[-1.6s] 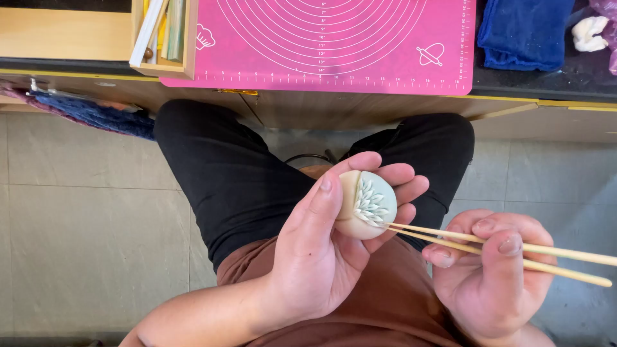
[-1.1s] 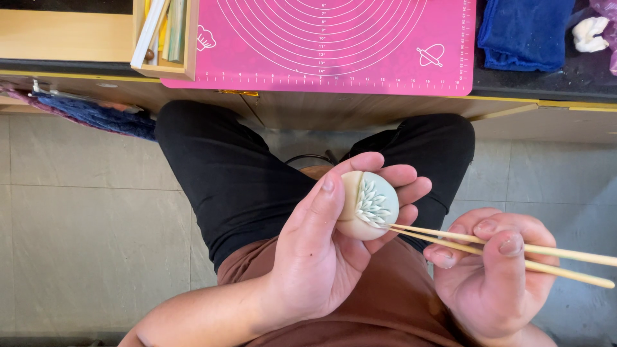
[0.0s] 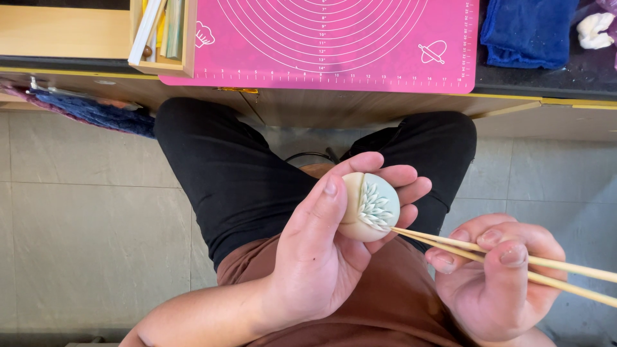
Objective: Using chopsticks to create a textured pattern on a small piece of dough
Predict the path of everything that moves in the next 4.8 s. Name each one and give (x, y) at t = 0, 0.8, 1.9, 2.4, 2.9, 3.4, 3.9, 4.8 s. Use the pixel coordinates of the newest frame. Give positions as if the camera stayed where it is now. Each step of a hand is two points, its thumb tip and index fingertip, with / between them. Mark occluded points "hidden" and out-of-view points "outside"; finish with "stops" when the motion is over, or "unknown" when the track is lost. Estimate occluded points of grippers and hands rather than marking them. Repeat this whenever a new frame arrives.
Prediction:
cream and pale green dough ball: (369, 206) (367, 206) (346, 197) (356, 194) (363, 204) (359, 224) (356, 219) (352, 223)
pair of wooden chopsticks: (509, 260) (507, 259) (583, 162) (567, 91) outside (521, 264) (526, 259) (514, 256)
left hand: (335, 185)/(378, 162) (331, 186)/(372, 161) (311, 157)/(369, 154) (346, 169)/(376, 164) (343, 171)/(385, 174) (352, 185)/(392, 191) (345, 179)/(382, 188) (346, 185)/(383, 194)
right hand: (511, 246)/(489, 247) (510, 245)/(491, 250) outside/(598, 156) (567, 69)/(562, 71) outside (542, 264)/(514, 253) (557, 258)/(525, 250) (548, 255)/(516, 245)

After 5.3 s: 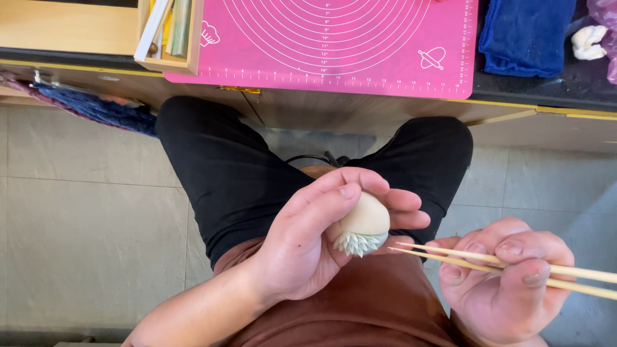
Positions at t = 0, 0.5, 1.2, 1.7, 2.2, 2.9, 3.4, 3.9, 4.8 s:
cream and pale green dough ball: (360, 223) (357, 224) (358, 229) (359, 230) (359, 229) (353, 232) (356, 234) stops
pair of wooden chopsticks: (509, 265) (508, 265) (499, 267) (499, 267) (500, 266) (501, 263) stops
left hand: (357, 192)/(383, 191) (358, 183)/(391, 202) (359, 185)/(392, 205) (359, 185)/(393, 208) (360, 185)/(393, 206) (348, 198)/(378, 201) (348, 199)/(377, 208) (349, 202)/(378, 210) (353, 201)/(381, 212)
right hand: (539, 268)/(508, 256) (537, 267)/(507, 257) (515, 267)/(491, 257) (512, 266)/(489, 256) (512, 263)/(489, 255) (515, 252)/(489, 250) (507, 251)/(483, 251) (502, 245)/(477, 251) (502, 245)/(477, 249)

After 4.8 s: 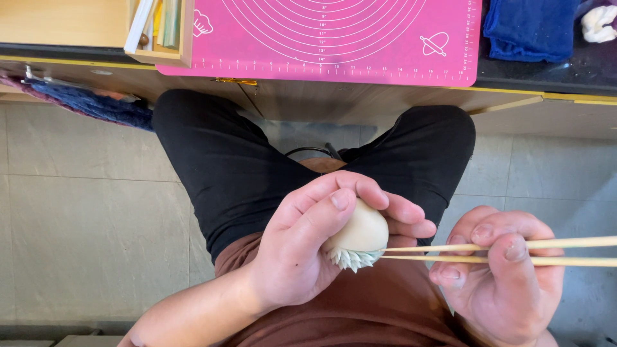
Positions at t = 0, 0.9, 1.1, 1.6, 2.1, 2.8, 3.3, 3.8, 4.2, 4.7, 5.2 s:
cream and pale green dough ball: (358, 235) (359, 236) (358, 236) (359, 236) (361, 237) (357, 230) (350, 210) (344, 195) (326, 190) (339, 181) (362, 190)
pair of wooden chopsticks: (504, 254) (506, 257) (506, 258) (506, 260) (508, 260) (507, 256) (512, 251) (522, 233) (582, 93) outside (546, 92)
left hand: (351, 198)/(382, 208) (351, 197)/(382, 208) (352, 200)/(383, 210) (354, 200)/(384, 211) (352, 201)/(383, 207) (349, 195)/(382, 197) (342, 167)/(375, 176) (325, 155)/(359, 154) (327, 150)/(351, 150) (323, 144)/(353, 148) (350, 144)/(387, 157)
right hand: (507, 240)/(480, 244) (508, 244)/(481, 250) (508, 247)/(482, 249) (508, 248)/(484, 252) (509, 243)/(484, 251) (513, 241)/(489, 246) (534, 242)/(507, 237) (542, 221)/(513, 219) (612, 73)/(600, 77) outside (537, 77)/(540, 71)

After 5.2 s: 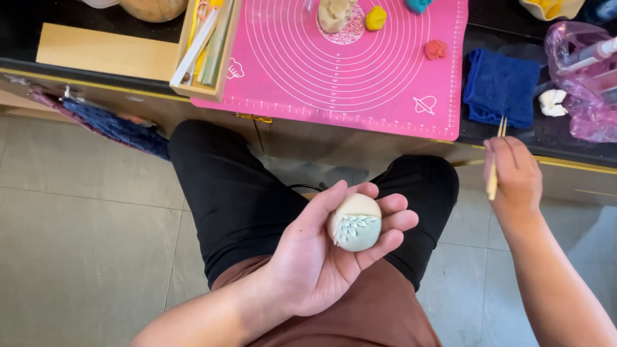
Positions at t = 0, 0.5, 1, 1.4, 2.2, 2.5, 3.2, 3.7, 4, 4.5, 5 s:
cream and pale green dough ball: (355, 223) (347, 241) (340, 240) (342, 243) (339, 239) (339, 235) stops
pair of wooden chopsticks: (497, 157) (507, 274) (470, 269) (469, 276) (465, 283) (465, 285) (466, 281) stops
left hand: (345, 184)/(375, 196) (338, 209)/(368, 212) (330, 206)/(358, 211) (329, 207)/(360, 213) (322, 207)/(351, 205) (319, 205)/(351, 198) (322, 203)/(351, 197) (320, 204)/(349, 196) stops
right hand: (490, 145)/(492, 140) (528, 271)/(501, 263) (485, 262)/(461, 259) (482, 271)/(459, 264) (485, 282)/(462, 273) (484, 285)/(463, 274) (476, 275)/(457, 266) (470, 273)/(451, 266) stops

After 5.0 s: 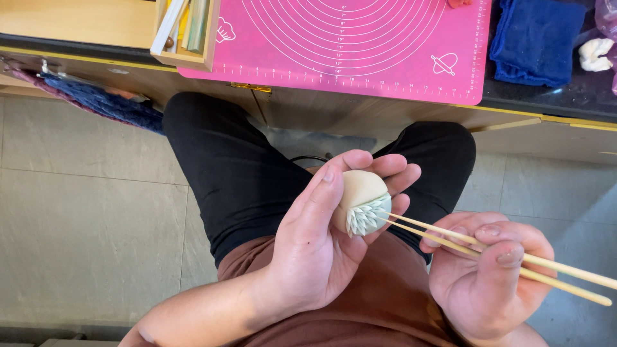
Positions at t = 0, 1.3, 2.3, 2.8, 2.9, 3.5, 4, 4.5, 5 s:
cream and pale green dough ball: (362, 202) (359, 202) (353, 201) (349, 189) (347, 190) (355, 207) stops
pair of wooden chopsticks: (501, 254) (501, 254) (493, 241) (472, 214) (490, 220) (502, 252) (500, 253) (498, 250) (496, 249)
left hand: (336, 171)/(368, 163) (333, 171)/(365, 162) (336, 160)/(362, 169) (324, 151)/(357, 149) (322, 152)/(357, 152) (332, 168)/(365, 173) stops
right hand: (510, 248)/(487, 242) (505, 247)/(483, 238) (513, 231)/(484, 227) (488, 200)/(466, 201) (502, 207)/(477, 210) (514, 246)/(491, 242) (506, 243)/(483, 245) (505, 237)/(478, 234) (504, 234)/(475, 234)

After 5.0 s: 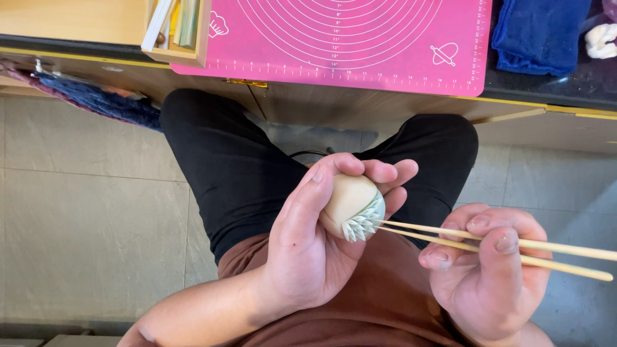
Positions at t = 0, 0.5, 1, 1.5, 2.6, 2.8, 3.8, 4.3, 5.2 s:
cream and pale green dough ball: (353, 207) (354, 208) (357, 210) (359, 213) (362, 217) (362, 217) (362, 215) (361, 214) (341, 185)
pair of wooden chopsticks: (496, 246) (497, 242) (497, 240) (498, 242) (502, 248) (503, 251) (505, 259) (506, 260) (569, 191)
left hand: (328, 170)/(359, 174) (329, 172)/(361, 175) (331, 171)/(364, 177) (335, 173)/(366, 182) (336, 177)/(370, 186) (336, 176)/(371, 186) (336, 178)/(369, 185) (335, 176)/(368, 182) (309, 149)/(349, 146)
right hand: (504, 231)/(475, 231) (507, 228)/(479, 227) (507, 226)/(479, 227) (508, 226)/(481, 229) (503, 232)/(483, 239) (505, 236)/(484, 238) (489, 243)/(489, 251) (488, 243)/(493, 252) (587, 173)/(569, 175)

